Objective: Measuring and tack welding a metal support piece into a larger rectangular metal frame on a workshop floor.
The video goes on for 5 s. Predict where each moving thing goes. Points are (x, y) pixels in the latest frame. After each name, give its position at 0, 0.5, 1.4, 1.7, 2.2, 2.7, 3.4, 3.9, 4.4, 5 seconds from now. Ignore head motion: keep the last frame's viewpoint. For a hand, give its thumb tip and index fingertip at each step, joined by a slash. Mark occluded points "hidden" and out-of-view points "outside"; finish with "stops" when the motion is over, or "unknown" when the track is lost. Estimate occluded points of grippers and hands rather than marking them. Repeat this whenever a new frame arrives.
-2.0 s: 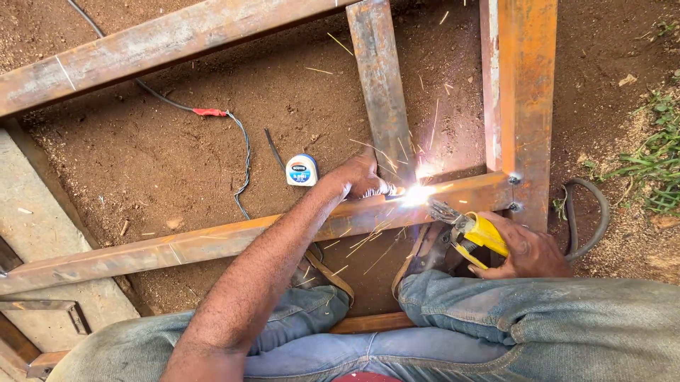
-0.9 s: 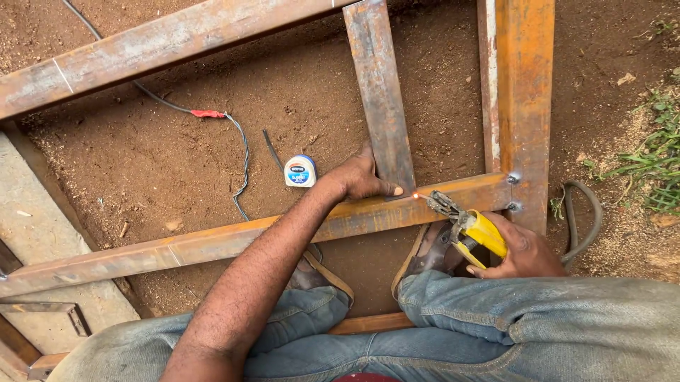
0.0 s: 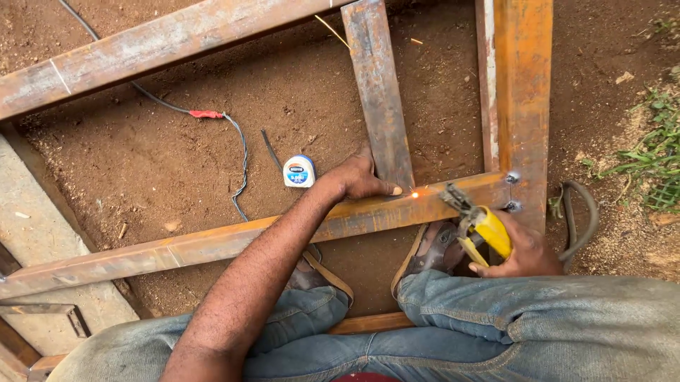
right hand: (473, 270)/(490, 210) (471, 272)/(481, 214) (469, 276)/(477, 217) (472, 271)/(489, 209) (469, 275)/(478, 217) (468, 277)/(475, 217) (472, 277)/(475, 217) (471, 274)/(486, 223) (468, 276)/(479, 226) (467, 275)/(478, 224)

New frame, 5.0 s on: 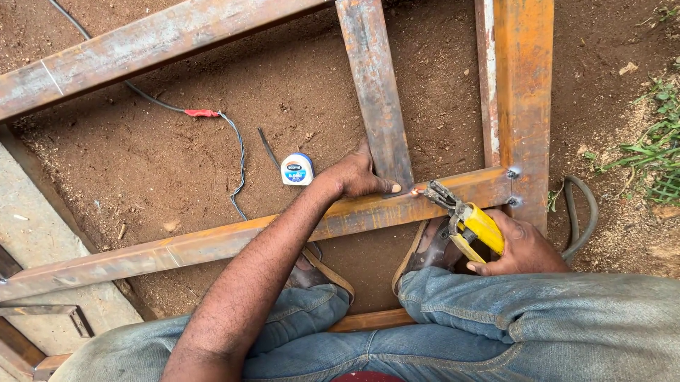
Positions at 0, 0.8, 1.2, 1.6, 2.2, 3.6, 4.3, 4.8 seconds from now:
left hand: (397, 193)/(372, 131) (401, 191)/(384, 143) (401, 194)/(389, 140) (402, 194)/(381, 135) (401, 195)/(379, 138) (400, 194)/(382, 142) (401, 197)/(383, 141) (397, 196)/(374, 134)

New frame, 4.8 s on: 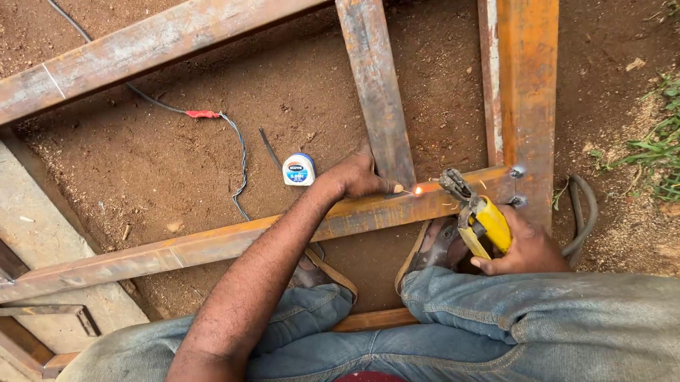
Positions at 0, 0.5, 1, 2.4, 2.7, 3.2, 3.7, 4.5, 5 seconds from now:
yellow welding electrode holder: (484, 223) (484, 221) (487, 216) (601, 172) (637, 155) (637, 198) stops
blue and white tape measure: (299, 170) (299, 170) (299, 170) (297, 204) (299, 201) (352, 198) (424, 187) (389, 183) (351, 173)
left hand: (398, 193)/(374, 131) (397, 189)/(376, 130) (389, 196)/(382, 140) (289, 202)/(288, 173) (276, 210)/(292, 187) (338, 176)/(340, 183) (437, 196)/(445, 148) (397, 154)/(370, 146) (364, 176)/(343, 136)
right hand: (473, 264)/(490, 207) (473, 263)/(487, 206) (470, 255)/(492, 202) (576, 205)/(618, 168) (587, 177)/(644, 164) (447, 213)/(438, 163) (429, 152)/(420, 146) (386, 162)/(377, 148) (360, 164)/(358, 147)

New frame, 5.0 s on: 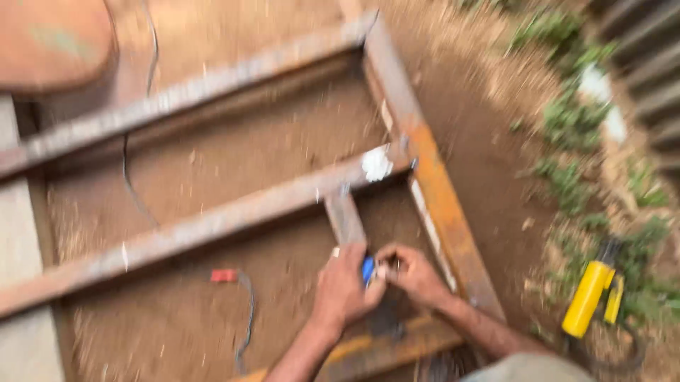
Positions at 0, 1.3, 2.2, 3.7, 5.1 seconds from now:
blue and white tape measure: (368, 268) (303, 209) (316, 201) (381, 314) (383, 323)
left hand: (380, 276)/(366, 246) (310, 210)/(304, 206) (323, 202)/(317, 199) (394, 317)/(386, 308) (394, 323)/(388, 317)
right hand: (381, 271)/(379, 258) (397, 295)/(396, 287) outside outside outside

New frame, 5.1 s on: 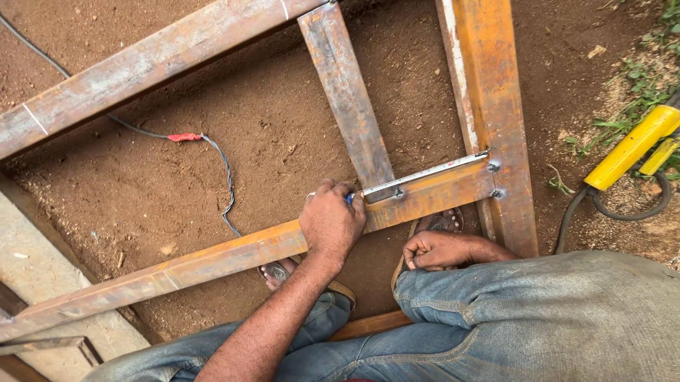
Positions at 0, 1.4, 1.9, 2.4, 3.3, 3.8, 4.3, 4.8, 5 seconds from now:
blue and white tape measure: (348, 198) (266, 72) (286, 54) (288, 53) (217, 218) outside outside outside outside
left hand: (358, 196)/(352, 191) (276, 69)/(272, 66) (295, 52)/(284, 51) (299, 51)/(286, 50) (239, 219)/(238, 207) outside outside outside outside
right hand: (410, 266)/(414, 271) (414, 272)/(418, 276) (418, 272)/(422, 275) (424, 273)/(426, 273) (491, 240)/(496, 233) (512, 220)/(524, 206) (416, 209)/(441, 204) (225, 192)/(242, 165) (180, 181)/(190, 159)

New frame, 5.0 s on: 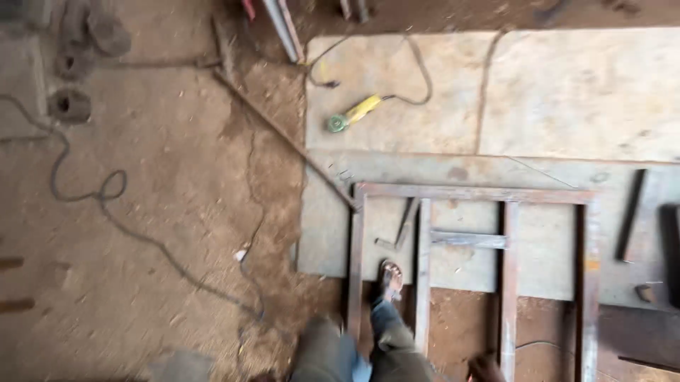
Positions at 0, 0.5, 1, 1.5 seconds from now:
blue and white tape measure: (278, 340) (325, 296) (322, 89) hidden
left hand: (285, 357)/(285, 355) (331, 282)/(327, 282) (334, 93)/(314, 80) (338, 78)/(319, 77)
right hand: (469, 344)/(475, 336) (491, 250)/(493, 246) (441, 160)/(438, 152) (428, 149)/(419, 143)

